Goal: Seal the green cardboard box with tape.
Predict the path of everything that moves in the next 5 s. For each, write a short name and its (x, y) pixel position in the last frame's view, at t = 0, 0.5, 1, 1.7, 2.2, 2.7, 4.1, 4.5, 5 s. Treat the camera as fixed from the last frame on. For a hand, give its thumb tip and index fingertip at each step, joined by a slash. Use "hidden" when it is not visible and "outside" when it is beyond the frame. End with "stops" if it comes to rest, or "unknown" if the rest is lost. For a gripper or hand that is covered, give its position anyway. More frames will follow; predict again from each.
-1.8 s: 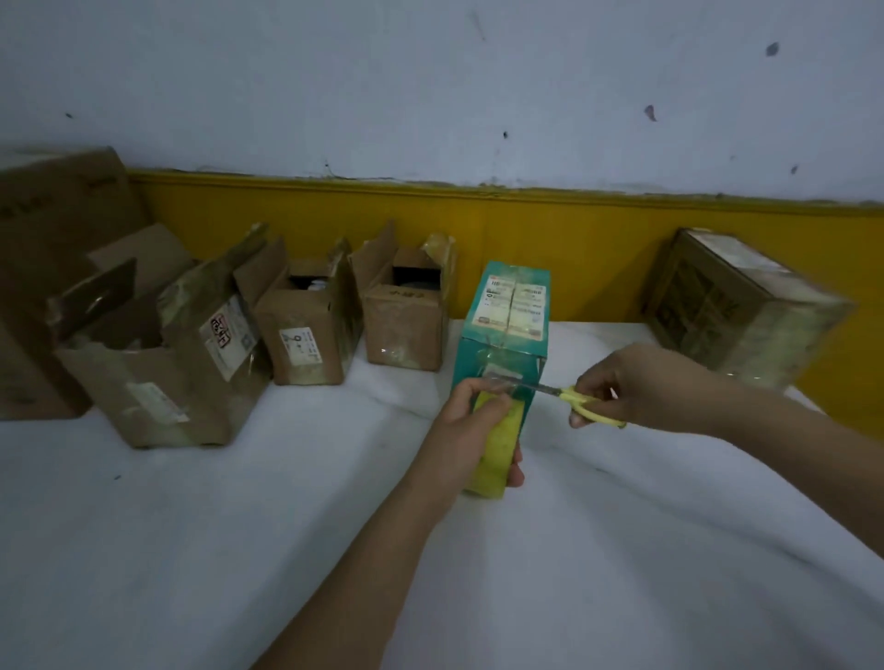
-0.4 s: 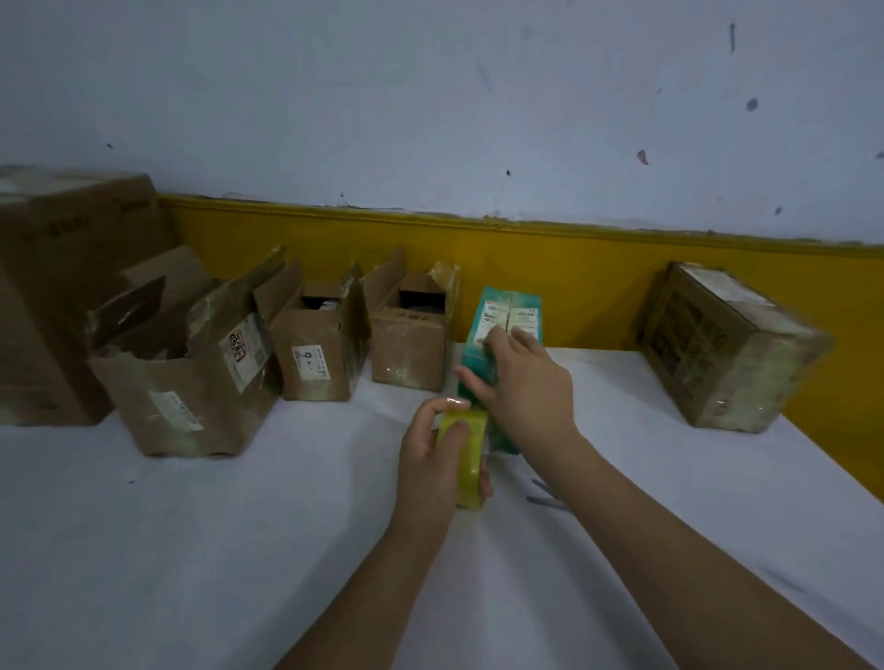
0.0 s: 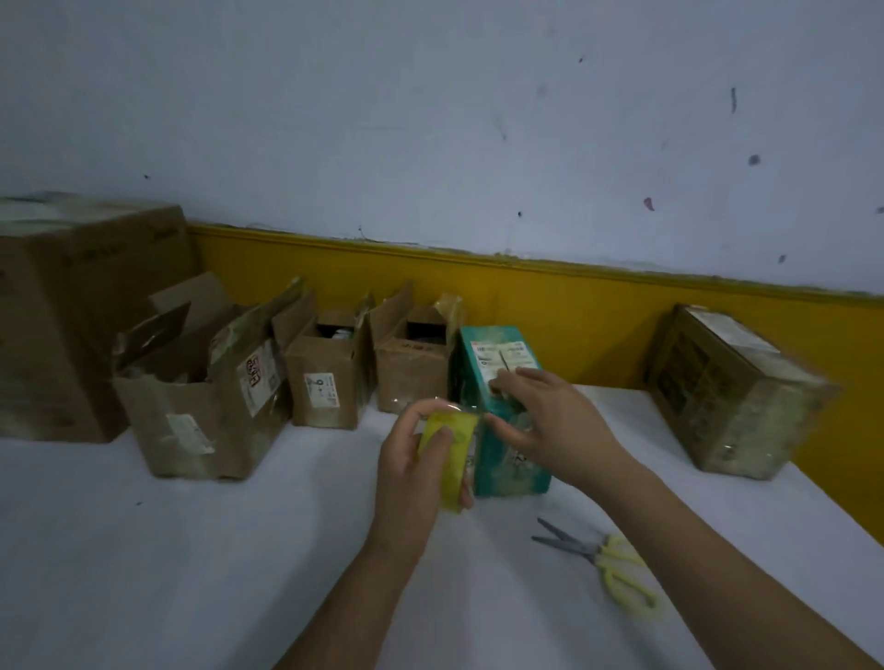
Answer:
green cardboard box: (503, 409) (506, 420) (506, 420) (506, 420) (523, 417) (528, 364) (513, 452) (520, 450) (520, 450)
yellowish tape roll: (449, 459) (356, 536) outside hidden hidden hidden hidden outside outside
left hand: (451, 425)/(460, 412) (369, 477)/(382, 468) outside (199, 640)/(157, 563) (515, 368)/(491, 366) (518, 332)/(499, 304) (485, 400)/(498, 409) outside outside
right hand: (483, 414)/(492, 383) (360, 464)/(380, 470) outside (289, 566)/(285, 528) (518, 376)/(511, 366) (542, 336)/(553, 311) (530, 381)/(514, 394) (219, 537)/(192, 531) outside

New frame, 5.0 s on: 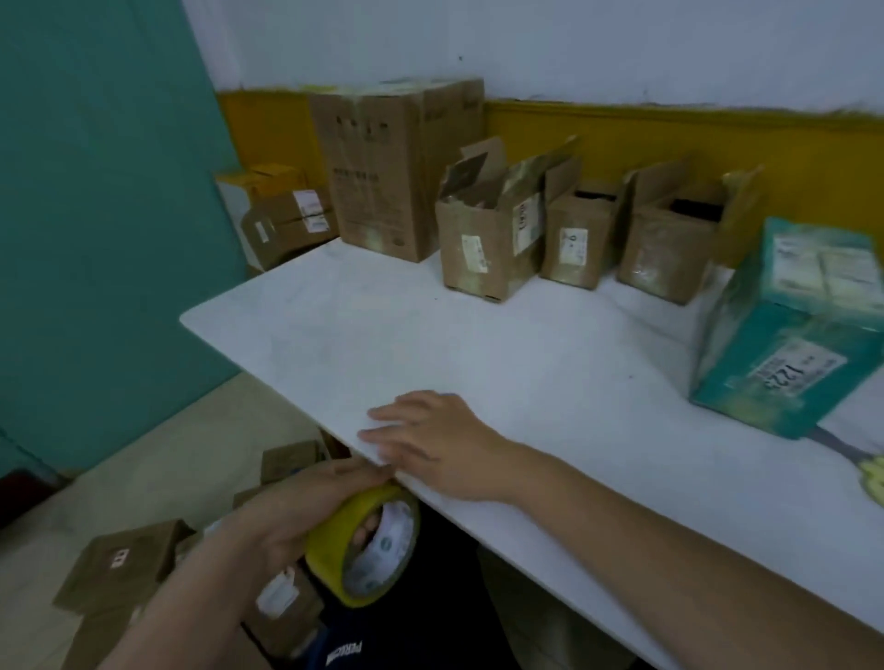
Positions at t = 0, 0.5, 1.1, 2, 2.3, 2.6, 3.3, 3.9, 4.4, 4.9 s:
green cardboard box: (793, 329) (793, 329) (793, 329) (793, 329) (797, 321) (776, 344) (787, 379) (787, 379) (787, 379) (819, 398)
yellowish tape roll: (363, 543) (351, 420) (847, 153) (717, 152) (714, 167) (680, 177) (668, 198) (653, 275) (658, 296) (736, 256)
left hand: (395, 473)/(400, 488) (442, 386)/(428, 393) (800, 166)/outside (698, 147)/(710, 157) (687, 163)/(746, 192) (661, 170)/(727, 198) (635, 183)/(636, 197) (630, 264)/(630, 274) (630, 287)/(639, 295) (728, 229)/(746, 220)
right hand: (384, 440)/(363, 422) (428, 388)/(428, 390) outside outside outside outside outside (879, 326)/outside (870, 278)/outside (779, 290)/(846, 262)

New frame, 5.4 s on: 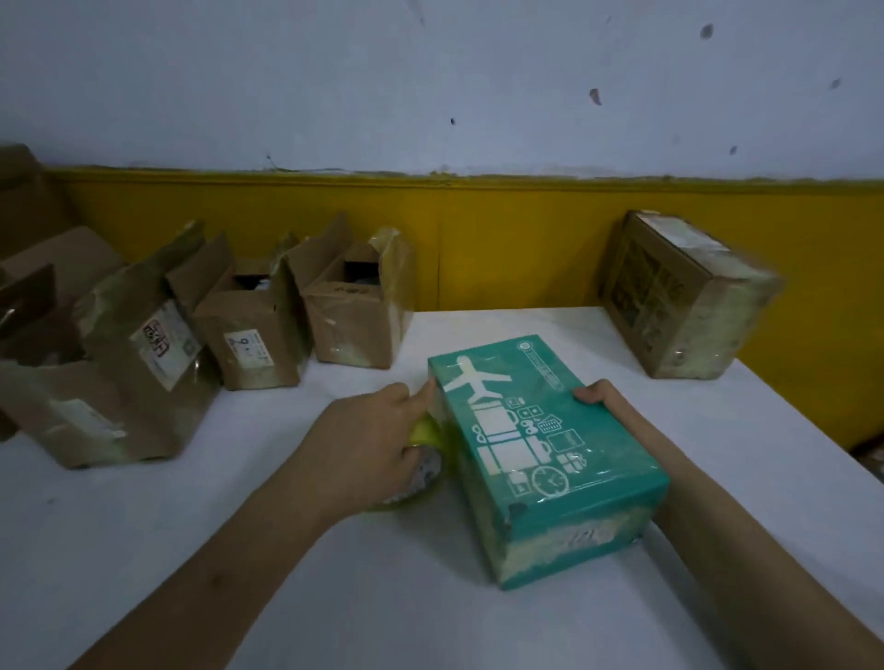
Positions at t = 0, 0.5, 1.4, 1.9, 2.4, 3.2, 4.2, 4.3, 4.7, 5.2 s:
green cardboard box: (541, 456) (459, 396) (439, 424) (448, 422) (495, 378) (472, 371) (500, 342) stops
yellowish tape roll: (410, 463) (344, 303) (255, 387) (343, 411) (352, 408) (406, 273) (417, 391) (435, 393) (464, 399) (457, 402)
yellow-handled scissors: (572, 484) (572, 484) (572, 484) (572, 484) (572, 484) (572, 484) (572, 484) (572, 484) (528, 486) (557, 506)
left hand: (420, 435)/(439, 365) (372, 321)/(399, 318) (231, 366)/(252, 356) (315, 398)/(314, 393) (334, 372)/(361, 345) (391, 286)/(406, 295) (431, 326)/(427, 329) (451, 337)/(447, 340) (484, 348)/(484, 357) (475, 349)/(474, 357)
right hand: (565, 400)/(535, 416) (497, 368)/(472, 382) (450, 343)/(434, 321) (380, 385)/(425, 309) (536, 340)/(493, 351) (496, 280)/(451, 324) (553, 428)/(562, 395) (543, 468)/(552, 436) (538, 490)/(540, 472) (555, 516)/(589, 502)

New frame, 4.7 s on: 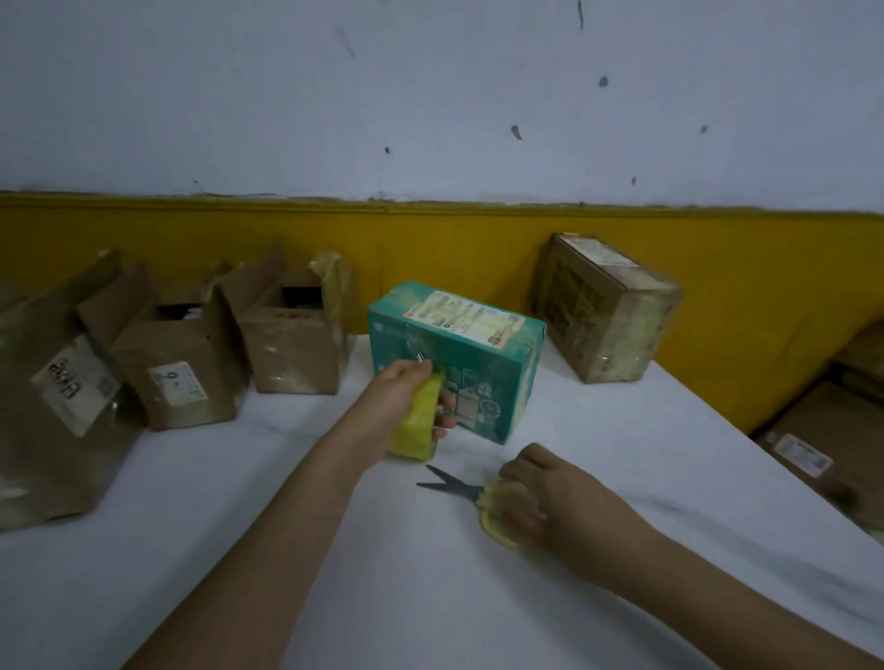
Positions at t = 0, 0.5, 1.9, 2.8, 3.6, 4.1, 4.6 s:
yellowish tape roll: (416, 417) (409, 421) (382, 422) (364, 395) outside outside hidden
yellow-handled scissors: (483, 497) (499, 510) (480, 421) (479, 450) stops
left hand: (433, 365)/(433, 374) (424, 367)/(422, 375) (400, 376)/(403, 380) (381, 344)/(390, 356) outside outside (365, 353)/(350, 314)
right hand: (493, 499)/(494, 481) (511, 522)/(541, 505) (488, 421)/(502, 438) (408, 324)/(431, 285) outside outside (503, 328)/(504, 297)

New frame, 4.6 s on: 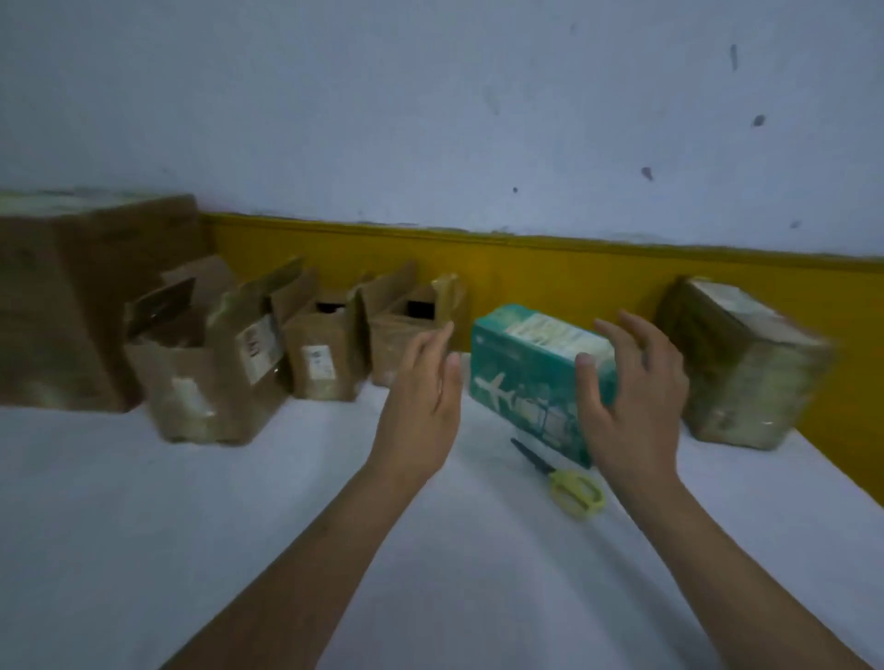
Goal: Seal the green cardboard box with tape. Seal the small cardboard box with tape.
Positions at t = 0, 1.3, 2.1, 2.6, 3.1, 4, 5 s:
small brown cardboard box: (412, 332) (412, 332) (406, 337) (476, 363) (313, 452) (266, 521) (266, 521)
left hand: (456, 349)/(451, 319) (540, 344)/(559, 314) (426, 297)/(431, 287) (407, 269)/(429, 267) (213, 376)/(232, 369) outside outside
right hand: (587, 349)/(596, 322) (614, 350)/(663, 315) (449, 315)/(440, 304) (472, 315)/(484, 285) (300, 396)/(303, 383) outside outside

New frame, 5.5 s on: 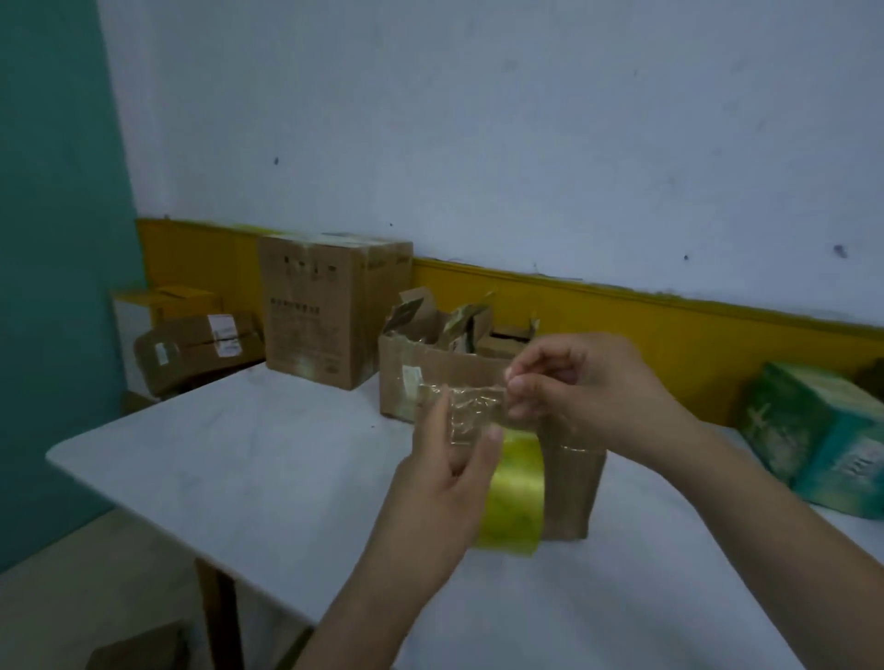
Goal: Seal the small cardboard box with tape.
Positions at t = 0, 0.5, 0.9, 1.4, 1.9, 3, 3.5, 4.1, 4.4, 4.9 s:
yellowish tape roll: (506, 490) (532, 492) (493, 482) (512, 498) (546, 476) (550, 472) (551, 473) (507, 474) (524, 473) (529, 495)
small brown cardboard box: (532, 463) (493, 456) (507, 456) (509, 457) (504, 457) (511, 457) (513, 458) (517, 430) stops
left hand: (496, 422)/(462, 384) (511, 407)/(505, 393) (498, 413)/(506, 384) (512, 398)/(520, 398) (519, 409)/(522, 400) (523, 409)/(515, 411) (520, 406)/(514, 391) (514, 398)/(514, 393) (517, 395)/(522, 408) (528, 394)/(494, 406)
right hand: (507, 385)/(509, 385) (522, 387)/(515, 388) (492, 362)/(486, 366) (511, 385)/(506, 397) (520, 354)/(520, 364) (517, 383)/(508, 396) (507, 391)/(492, 388) (539, 421)/(532, 451) (527, 420)/(500, 440) (519, 443)/(502, 486)

